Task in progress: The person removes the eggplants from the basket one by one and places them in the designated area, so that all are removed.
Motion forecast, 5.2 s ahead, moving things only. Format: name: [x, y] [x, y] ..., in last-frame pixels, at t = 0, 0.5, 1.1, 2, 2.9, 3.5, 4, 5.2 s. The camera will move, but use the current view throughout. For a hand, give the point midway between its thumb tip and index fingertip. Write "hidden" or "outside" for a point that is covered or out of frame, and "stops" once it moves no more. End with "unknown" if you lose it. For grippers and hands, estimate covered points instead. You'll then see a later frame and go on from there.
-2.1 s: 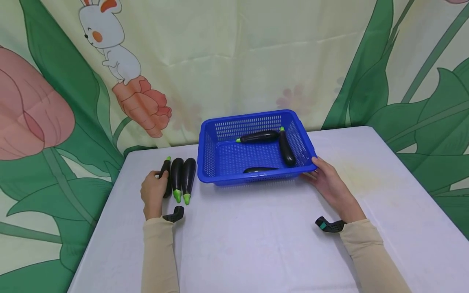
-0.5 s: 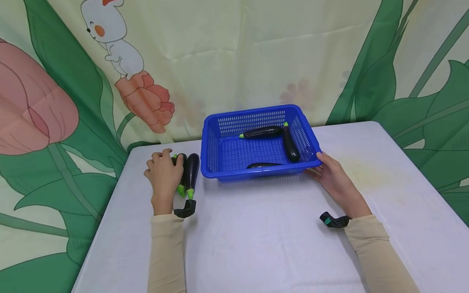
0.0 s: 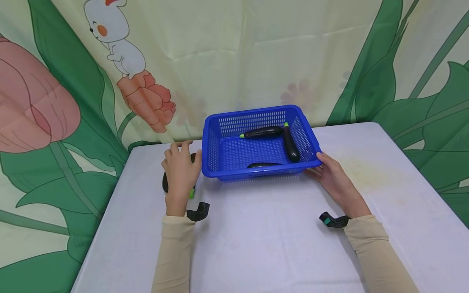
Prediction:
dark purple eggplant: [265, 165] [265, 165] [265, 165] [265, 165] [266, 164] [269, 163] [268, 161] [242, 138]
left hand: [197, 147] [220, 146] [258, 151] [273, 160] [271, 164] [271, 164] [270, 161] [241, 141]

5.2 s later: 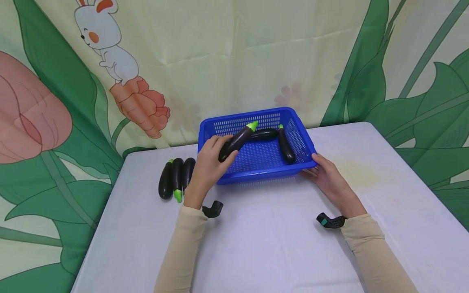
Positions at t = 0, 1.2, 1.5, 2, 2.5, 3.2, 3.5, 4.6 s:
dark purple eggplant: [237, 142] [183, 141] [172, 146] [155, 155] [151, 169] [154, 178] stops
left hand: [237, 144] [180, 145] [168, 147] [151, 156] [147, 168] [147, 178] [148, 179] [145, 174]

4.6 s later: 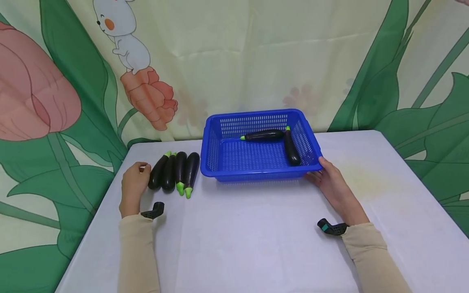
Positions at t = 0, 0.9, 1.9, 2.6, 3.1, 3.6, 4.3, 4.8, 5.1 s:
left hand: [148, 165] [176, 145] [255, 138] [284, 138] [287, 140] [296, 144] [300, 147] [300, 148] [294, 146]

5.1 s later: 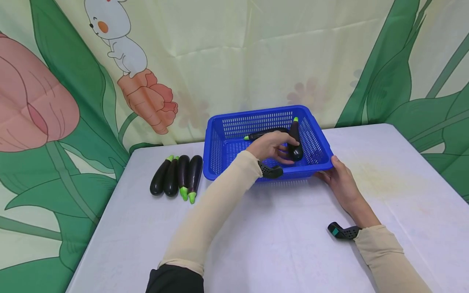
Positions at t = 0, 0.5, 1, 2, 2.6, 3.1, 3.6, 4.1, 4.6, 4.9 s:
dark purple eggplant: [295, 140] [274, 131] [255, 127] [193, 137] [160, 145] [148, 156] [147, 161] [150, 169] stops
left hand: [301, 144] [276, 131] [256, 128] [189, 135] [155, 144] [146, 154] [144, 163] [144, 172] [142, 174] [143, 176]

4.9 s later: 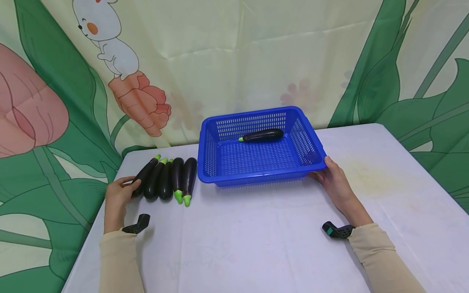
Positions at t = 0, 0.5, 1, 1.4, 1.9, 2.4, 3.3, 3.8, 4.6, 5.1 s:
left hand: [137, 179] [136, 181] [137, 180] [135, 177] [139, 166] [164, 149] [217, 119] [242, 114] [270, 122] [269, 129]

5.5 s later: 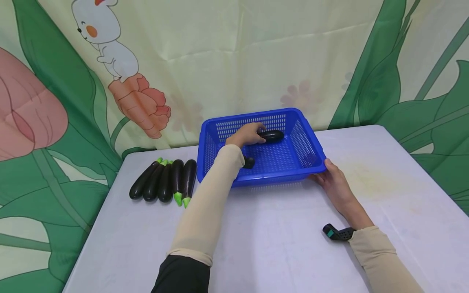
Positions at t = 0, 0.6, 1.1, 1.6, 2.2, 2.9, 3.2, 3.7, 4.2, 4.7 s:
dark purple eggplant: [263, 137] [264, 140] [263, 142] [256, 136] [247, 127] [213, 145] [201, 162] [181, 184] [162, 196] [158, 204]
left hand: [269, 134] [269, 138] [266, 141] [260, 135] [247, 126] [213, 144] [202, 162] [181, 185] [163, 198] [156, 208]

